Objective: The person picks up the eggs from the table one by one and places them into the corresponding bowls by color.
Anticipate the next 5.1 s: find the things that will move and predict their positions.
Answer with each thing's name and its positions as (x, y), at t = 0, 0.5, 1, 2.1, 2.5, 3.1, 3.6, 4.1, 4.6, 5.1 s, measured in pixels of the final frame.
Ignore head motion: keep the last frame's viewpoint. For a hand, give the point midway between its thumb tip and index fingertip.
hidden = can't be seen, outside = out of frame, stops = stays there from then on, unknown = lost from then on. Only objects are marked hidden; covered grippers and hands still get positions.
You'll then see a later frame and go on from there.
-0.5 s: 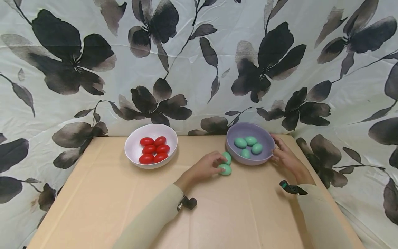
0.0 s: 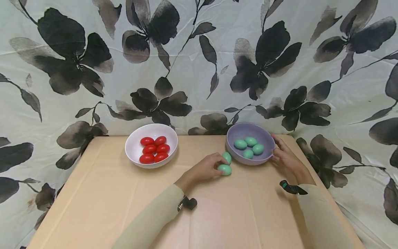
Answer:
mint green egg: (225, 169) (225, 171) (224, 172) (227, 163) (232, 156) (238, 150) (239, 149) (242, 149) (244, 144) (246, 137)
left hand: (225, 170) (226, 172) (225, 172) (228, 163) (233, 157) (239, 151) (240, 149) (243, 149) (242, 145) (238, 142)
right hand: (272, 143) (272, 143) (272, 143) (271, 143) (271, 143) (271, 142) (271, 143) (271, 143) (268, 135) (268, 135)

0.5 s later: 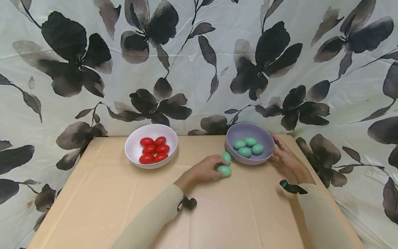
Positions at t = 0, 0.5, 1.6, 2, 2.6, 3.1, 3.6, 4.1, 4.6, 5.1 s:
mint green egg: (225, 171) (223, 171) (227, 163) (232, 156) (237, 150) (239, 149) (241, 149) (243, 144) (245, 137) (245, 137)
left hand: (225, 172) (225, 172) (228, 163) (232, 157) (239, 151) (240, 149) (243, 149) (242, 145) (238, 142) (227, 140)
right hand: (271, 143) (271, 142) (271, 142) (271, 142) (271, 142) (270, 142) (270, 142) (267, 135) stops

